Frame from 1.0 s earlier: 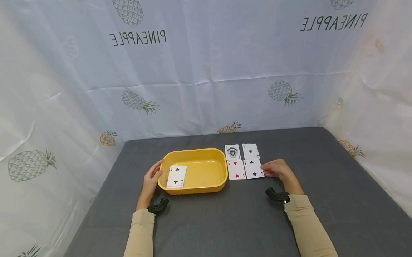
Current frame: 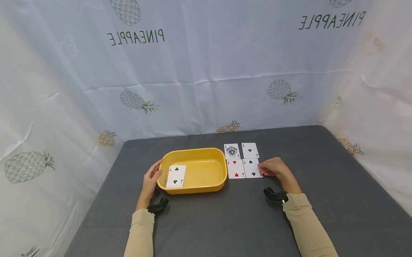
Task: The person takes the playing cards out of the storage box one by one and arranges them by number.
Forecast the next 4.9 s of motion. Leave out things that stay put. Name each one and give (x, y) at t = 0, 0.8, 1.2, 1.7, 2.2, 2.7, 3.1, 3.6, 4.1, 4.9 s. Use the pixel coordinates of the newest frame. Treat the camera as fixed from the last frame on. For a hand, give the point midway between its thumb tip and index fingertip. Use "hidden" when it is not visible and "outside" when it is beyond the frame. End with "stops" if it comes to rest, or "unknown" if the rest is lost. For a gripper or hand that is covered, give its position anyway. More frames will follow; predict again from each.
right hand: (258, 169) (236, 162) (219, 163) (198, 169) (188, 172) (183, 174) (181, 174) (182, 174) (177, 178) (178, 176)

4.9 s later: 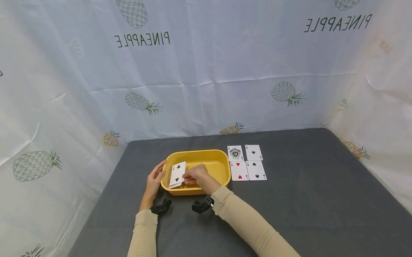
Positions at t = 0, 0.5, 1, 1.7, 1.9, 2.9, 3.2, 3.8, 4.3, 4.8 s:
two of clubs playing card: (178, 173) (179, 171) (181, 168) (194, 162) (202, 160) (240, 154) (246, 155) (263, 159) (271, 164) (273, 168)
right hand: (182, 177) (184, 175) (187, 173) (203, 167) (212, 165) (250, 158) (256, 159) (274, 163) (281, 170) (283, 173)

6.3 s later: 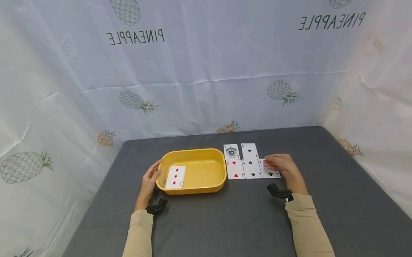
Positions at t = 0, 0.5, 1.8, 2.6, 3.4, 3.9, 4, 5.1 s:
right hand: (266, 160) (227, 162) (194, 175) (183, 178) (177, 179) stops

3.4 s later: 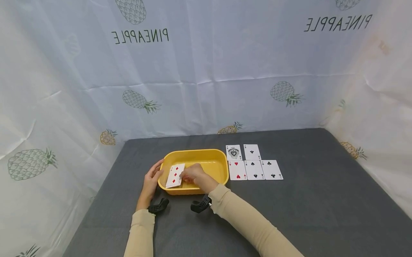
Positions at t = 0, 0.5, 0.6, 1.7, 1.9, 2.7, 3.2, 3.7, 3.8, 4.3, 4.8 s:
three of diamonds playing card: (175, 176) (176, 175) (177, 174) (175, 171) (176, 170) (188, 166) (203, 169) (222, 174) (226, 175) (240, 188) (241, 192)
right hand: (180, 178) (181, 179) (182, 179) (181, 176) (181, 174) (195, 171) (211, 175) (230, 180) (234, 182) (249, 195) (251, 200)

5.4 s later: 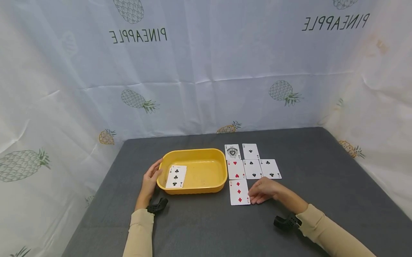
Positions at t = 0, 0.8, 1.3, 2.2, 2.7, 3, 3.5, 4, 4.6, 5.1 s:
right hand: (249, 199) (242, 190) (218, 183) (191, 176) (187, 178) (185, 177) (183, 176) (176, 179) (179, 179) (180, 178)

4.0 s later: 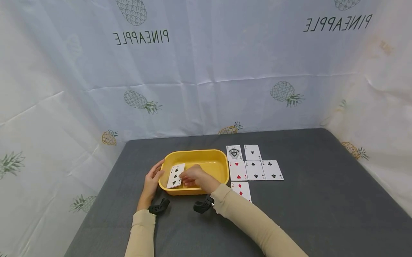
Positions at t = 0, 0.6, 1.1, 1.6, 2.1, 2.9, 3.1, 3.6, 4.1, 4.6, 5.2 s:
three of clubs playing card: (176, 176) (177, 176) (176, 176) (175, 172) (174, 169) (190, 168) (200, 168) (220, 170) (238, 176) (256, 187) (260, 191)
right hand: (178, 179) (180, 180) (181, 179) (181, 176) (180, 173) (199, 172) (208, 171) (229, 175) (247, 182) (265, 192) (271, 197)

